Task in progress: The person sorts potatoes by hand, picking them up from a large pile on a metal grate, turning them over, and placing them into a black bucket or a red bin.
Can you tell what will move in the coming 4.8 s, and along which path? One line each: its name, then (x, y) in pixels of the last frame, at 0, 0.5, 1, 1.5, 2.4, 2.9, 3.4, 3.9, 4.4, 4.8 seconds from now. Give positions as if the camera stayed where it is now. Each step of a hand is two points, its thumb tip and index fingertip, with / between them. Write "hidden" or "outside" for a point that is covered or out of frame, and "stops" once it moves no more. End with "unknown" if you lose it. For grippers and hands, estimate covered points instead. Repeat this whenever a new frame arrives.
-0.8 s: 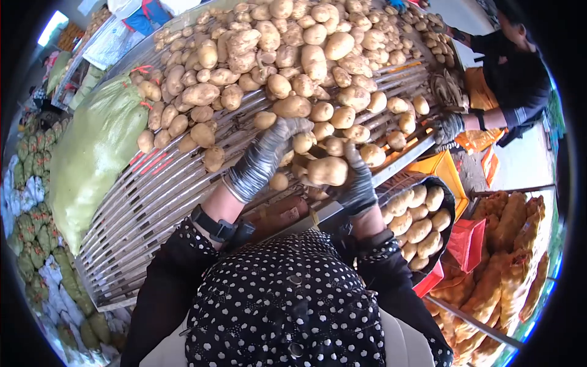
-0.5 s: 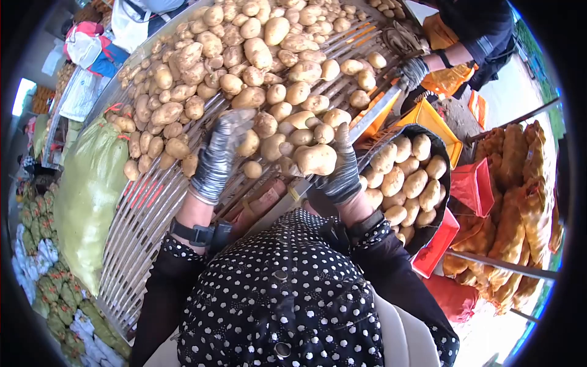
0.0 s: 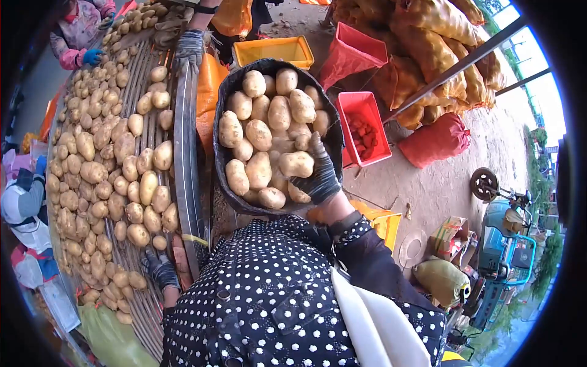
large knobbly potato: (124, 147) (124, 147) (124, 147) (122, 148) (131, 153) (250, 170) (418, 222) hidden hidden hidden
left hand: (158, 252)/(146, 247) (165, 255)/(147, 250) (168, 252)/(131, 244) (163, 234)/(128, 225) (158, 224)/(125, 210) (157, 222)/(127, 216) (155, 220)/(128, 215) (157, 223)/(126, 216) (158, 265)/(142, 258) (143, 247)/(130, 237)
right hand: (322, 133)/(292, 134) (383, 124)/(380, 125) (169, 169)/(162, 157) (124, 147)/(110, 145) (120, 179)/(119, 135) (270, 133)/(233, 144) (432, 206)/(424, 209) (385, 155)/(386, 153) (157, 211)/(143, 204) (160, 192)/(140, 186)

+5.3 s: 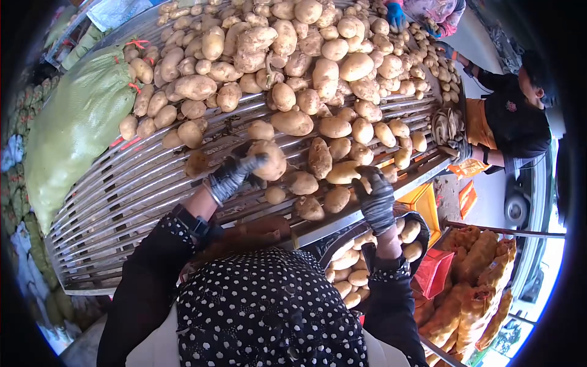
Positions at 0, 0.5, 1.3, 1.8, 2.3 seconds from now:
large round potato: (267, 160) (234, 176) (271, 183) (345, 229) (365, 301)
large tapered oval potato: (292, 122) (285, 121) (340, 192) (361, 250) (362, 321)
left hand: (264, 156)/(271, 147) (216, 152)/(233, 156) (249, 152)/(284, 164) (327, 227)/(338, 220) (369, 281)/(367, 270)
right hand: (354, 180)/(358, 167) (291, 132)/(284, 113) (372, 183)/(346, 168) (392, 250)/(383, 238) (382, 328)/(384, 317)

